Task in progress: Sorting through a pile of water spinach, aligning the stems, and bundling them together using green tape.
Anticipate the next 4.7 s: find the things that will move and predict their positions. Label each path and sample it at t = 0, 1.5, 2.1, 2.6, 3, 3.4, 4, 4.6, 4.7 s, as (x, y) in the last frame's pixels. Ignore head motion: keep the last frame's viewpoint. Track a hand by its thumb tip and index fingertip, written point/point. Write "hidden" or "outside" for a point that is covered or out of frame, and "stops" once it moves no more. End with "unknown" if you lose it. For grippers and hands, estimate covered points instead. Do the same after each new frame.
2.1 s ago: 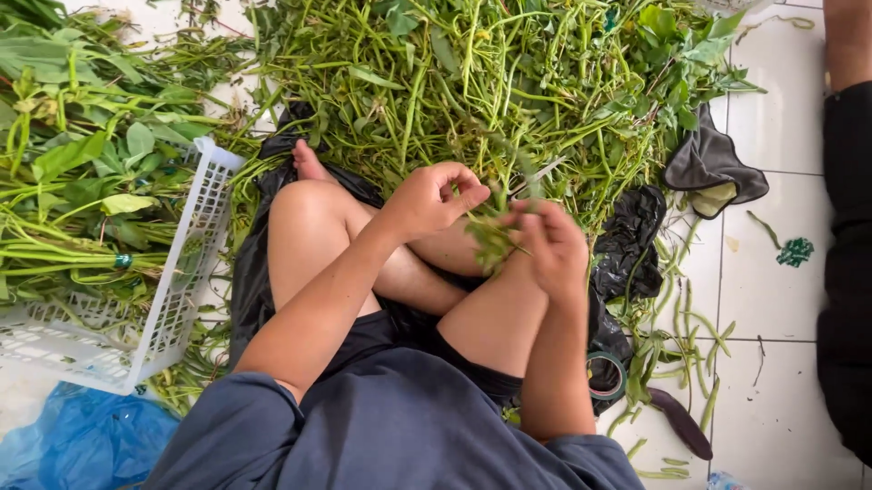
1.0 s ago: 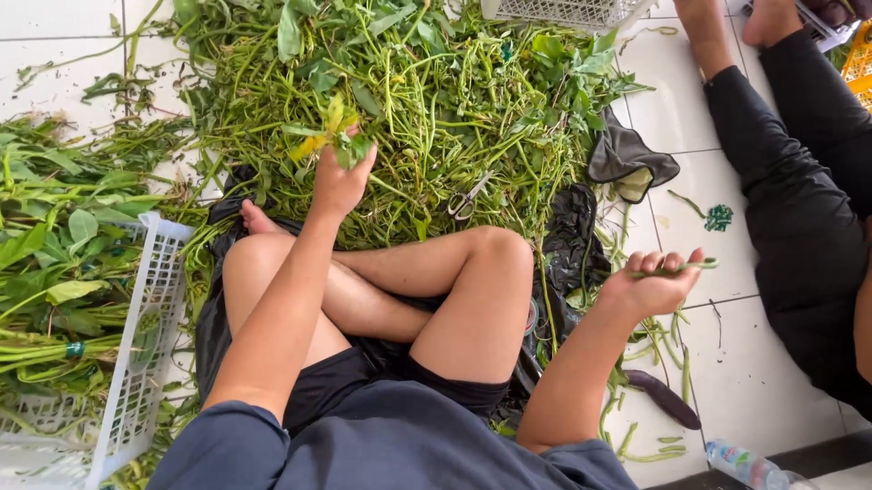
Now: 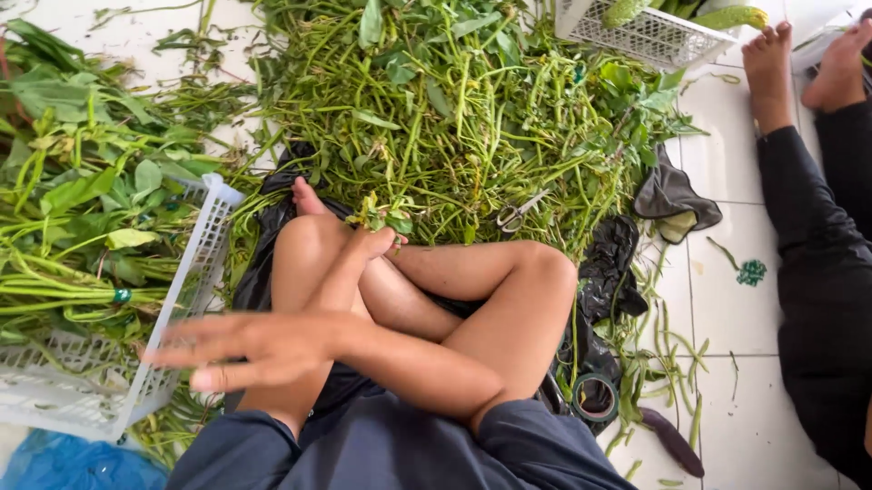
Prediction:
bunch of water spinach stems: (380, 218) (387, 170) (381, 146) (474, 150) (468, 166) (431, 151) (429, 166) (411, 163) (411, 169)
left hand: (398, 236)/(407, 232) (396, 165)/(384, 164) (414, 167)/(391, 165) (495, 184)/(470, 176) (493, 187)/(464, 177) (462, 194)/(446, 181) (452, 207)/(432, 191) (431, 195)/(418, 185) (430, 194)/(415, 181)
right hand: (213, 367)/(165, 345) (445, 195)/(470, 180) (457, 202)/(464, 196) (497, 207)/(506, 191) (518, 221)/(515, 220) (527, 221)/(545, 217) (550, 211)/(546, 210) (610, 219)/(608, 219) (619, 212)/(618, 211)

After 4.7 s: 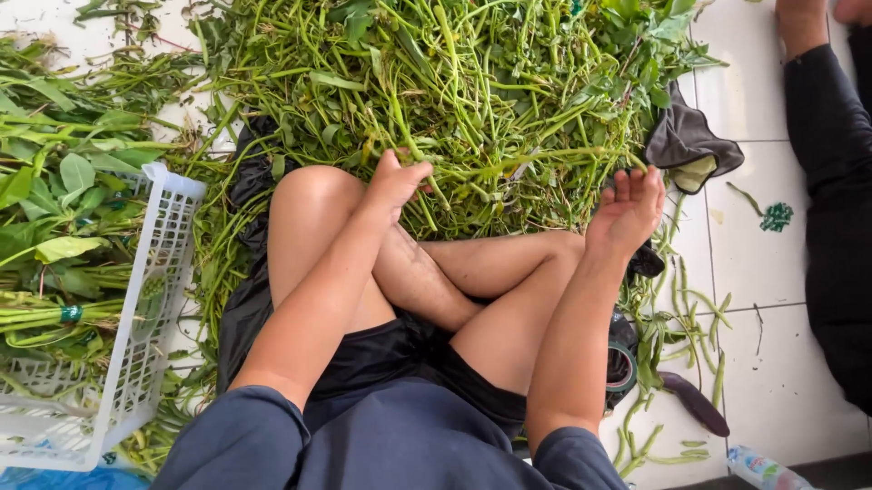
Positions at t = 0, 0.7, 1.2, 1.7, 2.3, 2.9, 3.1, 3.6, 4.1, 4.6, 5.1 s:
bunch of water spinach stems: (405, 142) (428, 152) (421, 142) (422, 142) (420, 131) (460, 99) (461, 101) (449, 81) (384, 58) (412, 67) (443, 80)
metal scissors: (519, 173) (519, 173) (519, 173) (519, 173) (519, 173) (519, 173) (519, 173) (519, 173) (527, 163) (535, 180) (574, 156)
left hand: (430, 170)/(411, 154) (448, 180)/(439, 179) (436, 169)/(430, 163) (440, 167)/(447, 166) (434, 156)/(423, 154) (468, 125)/(466, 130) (479, 127)/(480, 136) (467, 102)/(470, 112) (413, 74)/(416, 77) (433, 91)/(438, 100) (464, 109)/(462, 128)
right hand: (657, 171)/(655, 169) (450, 182)/(450, 165) (453, 183)/(451, 175) (447, 194)/(447, 172) (455, 181)/(452, 166) (478, 163)/(462, 155) (479, 170)/(468, 160) (487, 164)/(480, 181) (497, 189)/(526, 176) (509, 183)/(545, 179) (585, 174)/(578, 162)

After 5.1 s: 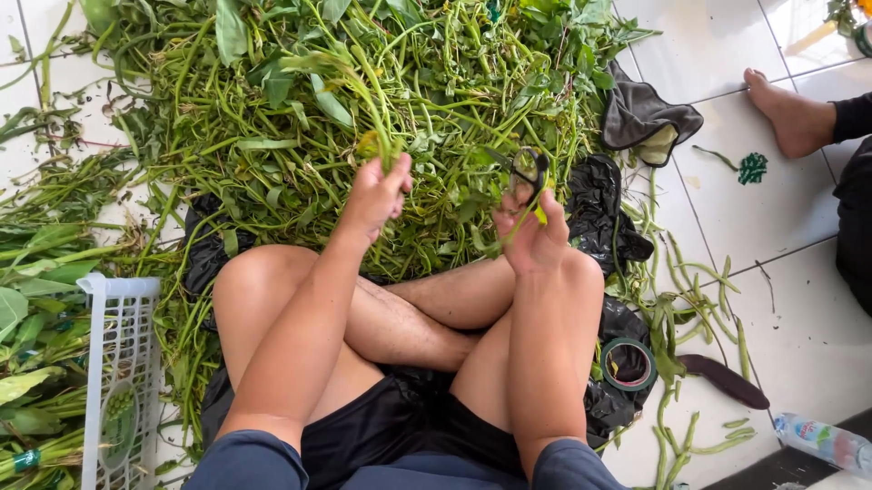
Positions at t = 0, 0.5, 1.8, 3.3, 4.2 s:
bunch of water spinach stems: (379, 129) (391, 140) (398, 159) (406, 159) (379, 119)
metal scissors: (527, 174) (416, 183) (617, 218) (616, 200) (600, 215)
left hand: (406, 153)/(411, 170) (429, 177)/(410, 183) (413, 175)/(418, 198) (421, 184)/(424, 200) (390, 148)/(382, 142)
right hand: (543, 190)/(533, 179) (464, 200)/(471, 190) (611, 250)/(616, 238) (606, 221)/(614, 204) (440, 178)/(468, 156)

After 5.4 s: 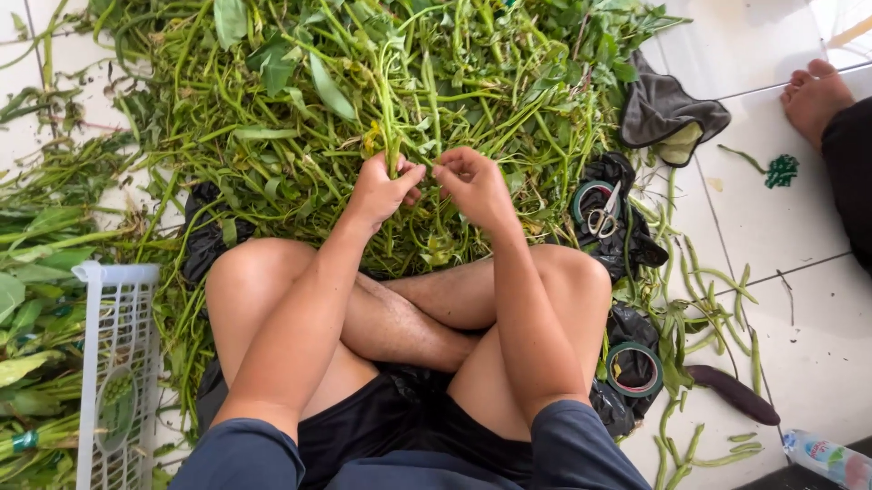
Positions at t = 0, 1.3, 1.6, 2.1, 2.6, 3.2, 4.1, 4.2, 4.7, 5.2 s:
bunch of water spinach stems: (388, 133) (392, 136) (386, 129) (327, 119) (347, 131) (324, 97) (374, 126) (375, 126) (373, 131) (368, 128)
left hand: (421, 168)/(399, 172) (423, 155)/(430, 176) (413, 151)/(421, 155) (342, 126)/(350, 113) (379, 148)/(379, 142) (322, 125)/(360, 157) (396, 170)/(392, 152) (396, 169)/(394, 155) (397, 148)/(396, 171) (388, 146)/(399, 167)
right hand: (437, 176)/(438, 167) (419, 177)/(413, 142) (411, 176)/(432, 132) (383, 197)/(387, 157) (392, 187)/(398, 172) (408, 164)/(442, 127) (418, 170)/(411, 147) (416, 169)/(411, 148) (403, 184)/(398, 173) (391, 188)/(398, 162)

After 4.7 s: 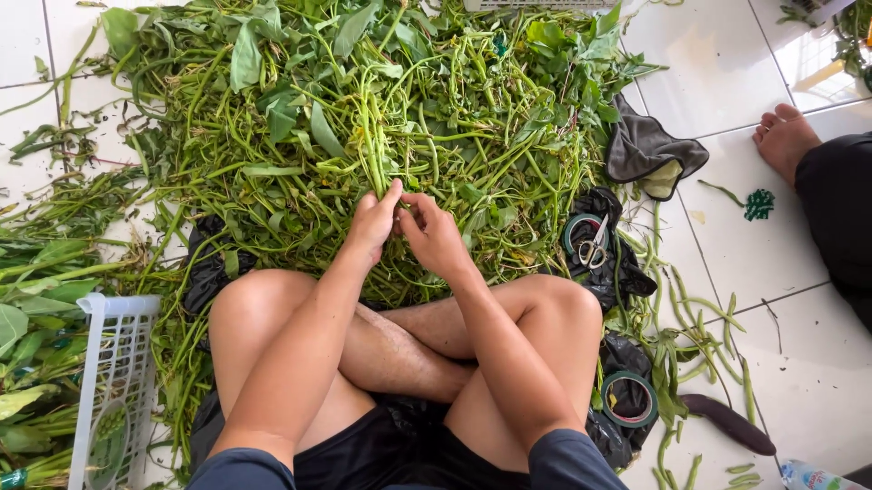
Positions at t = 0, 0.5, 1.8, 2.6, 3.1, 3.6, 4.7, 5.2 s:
bunch of water spinach stems: (375, 163) (370, 161) hidden (389, 176) (382, 164) (381, 168) (389, 165) (390, 166)
left hand: (397, 179)/(396, 200) (389, 177)/(399, 197) outside (411, 223)/(412, 218) (398, 198)/(402, 212) (403, 199)/(406, 208) (401, 194)/(415, 202) (402, 197)/(413, 203)
right hand: (403, 213)/(399, 203) (391, 217)/(399, 193) (415, 199)/(410, 200) (428, 212)/(422, 208) (469, 197)/(458, 197) (586, 177)/(576, 166) (404, 222)/(406, 205) (400, 230)/(407, 198)

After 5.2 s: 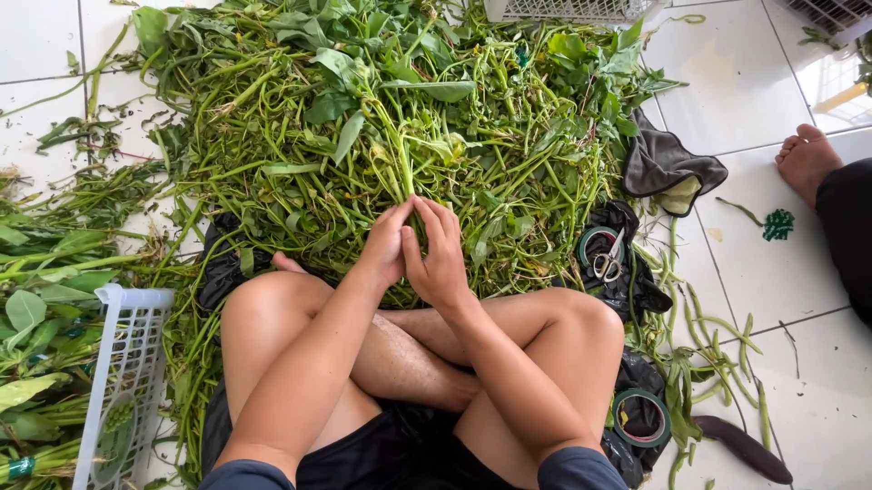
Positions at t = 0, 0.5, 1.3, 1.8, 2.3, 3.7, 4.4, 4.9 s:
bunch of water spinach stems: (398, 163) (409, 173) (371, 147) (314, 165) (344, 159) (353, 166) (353, 162) (348, 161)
pale green bean pod: hidden hidden hidden hidden hidden (507, 280) (521, 356) (523, 213)
left hand: (408, 196)/(420, 202) (422, 214)/(433, 219) (396, 176)/(397, 180) (346, 168)/(359, 183) (382, 173)/(386, 194) (387, 180)/(392, 197) (386, 178)/(390, 194) (378, 177)/(381, 193)
right hand: (405, 228)/(415, 196) (421, 220)/(420, 203) (437, 212)/(459, 193) (427, 194)/(449, 174) (437, 186)/(444, 164) (527, 235)/(526, 236) (530, 328)/(528, 325) (540, 264)/(545, 249)

